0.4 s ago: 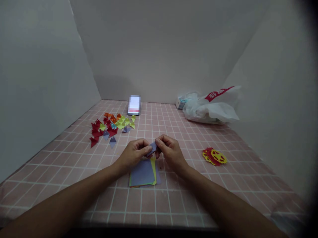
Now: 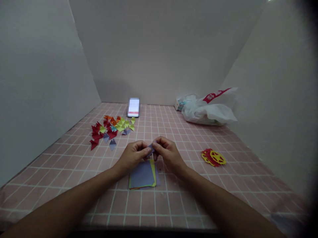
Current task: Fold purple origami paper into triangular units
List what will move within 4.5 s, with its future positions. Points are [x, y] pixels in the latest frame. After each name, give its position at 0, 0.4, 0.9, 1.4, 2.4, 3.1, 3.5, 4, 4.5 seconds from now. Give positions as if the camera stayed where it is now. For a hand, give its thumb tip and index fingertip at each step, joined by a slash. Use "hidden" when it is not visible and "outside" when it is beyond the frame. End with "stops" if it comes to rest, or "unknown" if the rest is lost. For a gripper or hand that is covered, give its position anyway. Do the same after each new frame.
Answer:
folded purple origami paper: [151, 149] [151, 147] [151, 145] [149, 146] [148, 145] [150, 146] [151, 147] [149, 144] [149, 142]
left hand: [154, 149]/[149, 153] [154, 149]/[150, 150] [151, 148]/[150, 149] [150, 144]/[149, 147] [150, 145]/[147, 150] [152, 147]/[146, 147] [152, 148]/[147, 148] [150, 145]/[146, 145] [151, 145]/[150, 142]
right hand: [152, 142]/[155, 148] [154, 141]/[155, 148] [152, 143]/[154, 149] [150, 145]/[152, 151] [150, 148]/[151, 141] [152, 144]/[154, 147] [155, 145]/[155, 146] [155, 146]/[152, 150] [154, 147]/[151, 149]

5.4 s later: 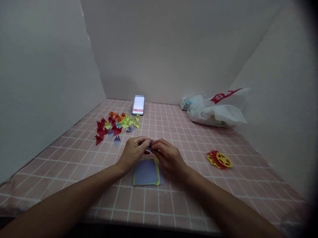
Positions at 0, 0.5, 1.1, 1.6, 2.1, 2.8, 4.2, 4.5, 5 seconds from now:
folded purple origami paper: [150, 145] [150, 143] [150, 144] [154, 141] [154, 145] [153, 148] [153, 152] stops
left hand: [153, 140]/[155, 145] [151, 137]/[154, 140] [151, 139]/[155, 142] [154, 140]/[158, 139] [155, 141]/[157, 140] [156, 145]/[155, 143] [157, 147]/[153, 148] [157, 146]/[153, 149] [155, 145]/[153, 147]
right hand: [153, 150]/[151, 154] [155, 148]/[151, 150] [154, 149]/[150, 153] [158, 146]/[155, 150] [161, 143]/[155, 143] [155, 144]/[157, 146] [154, 147]/[157, 151] [154, 148]/[157, 152] [154, 149]/[158, 148]

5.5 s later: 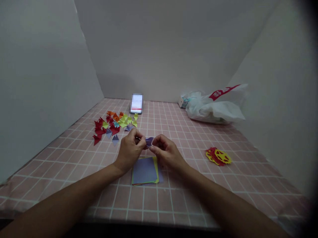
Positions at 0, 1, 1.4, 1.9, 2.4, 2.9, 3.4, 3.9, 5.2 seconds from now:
folded purple origami paper: [149, 141] [150, 143] [151, 143] [153, 142] [154, 144] [155, 144] [155, 144] [155, 146] [154, 148]
left hand: [145, 138]/[142, 140] [147, 141]/[147, 139] [148, 142]/[147, 140] [151, 142]/[148, 141] [152, 145]/[155, 142] [151, 146]/[155, 144] [151, 147]/[153, 144] [153, 142]/[153, 140] [158, 147]/[157, 146]
right hand: [149, 147]/[155, 147] [155, 145]/[154, 147] [155, 144]/[156, 147] [154, 143]/[156, 137] [155, 141]/[158, 141] [157, 139]/[158, 141] [158, 143]/[159, 143] [159, 143]/[158, 143] [156, 143]/[158, 142]

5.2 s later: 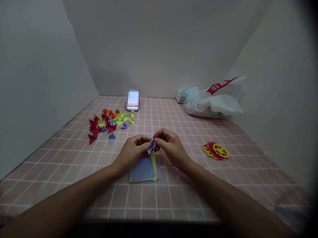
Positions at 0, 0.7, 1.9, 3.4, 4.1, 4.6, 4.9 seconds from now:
left hand: [155, 144]/[154, 143] [154, 143]/[152, 144] [151, 139]/[149, 142] [152, 141]/[150, 143] [154, 144]/[151, 145] [152, 145]/[151, 147] [153, 146]/[152, 149]

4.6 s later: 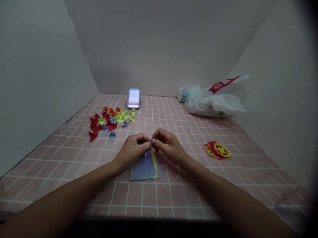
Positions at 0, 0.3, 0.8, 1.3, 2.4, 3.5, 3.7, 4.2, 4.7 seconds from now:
folded purple origami paper: [149, 148] [150, 148] [150, 146] [150, 145] [153, 135] [149, 137] stops
left hand: [153, 144]/[152, 145] [155, 144]/[153, 147] [156, 145]/[154, 147] [156, 147]/[155, 147] [150, 137]/[149, 137] [151, 140]/[152, 133] [152, 141]/[152, 135] [153, 139]/[150, 136] [152, 137]/[150, 136]
right hand: [150, 140]/[154, 142] [153, 136]/[155, 142] [151, 140]/[155, 143] [152, 139]/[157, 142] [157, 131]/[160, 135] [155, 135]/[157, 139] [156, 134]/[158, 138] [154, 134]/[156, 137] [151, 138]/[155, 139]

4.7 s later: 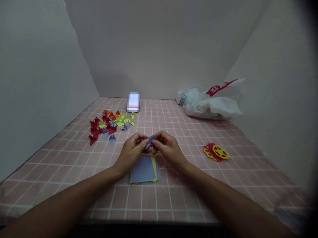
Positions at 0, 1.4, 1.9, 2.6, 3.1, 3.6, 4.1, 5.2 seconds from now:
left hand: [152, 140]/[149, 139] [152, 141]/[150, 144] [151, 140]/[150, 146] [151, 142]/[150, 146] stops

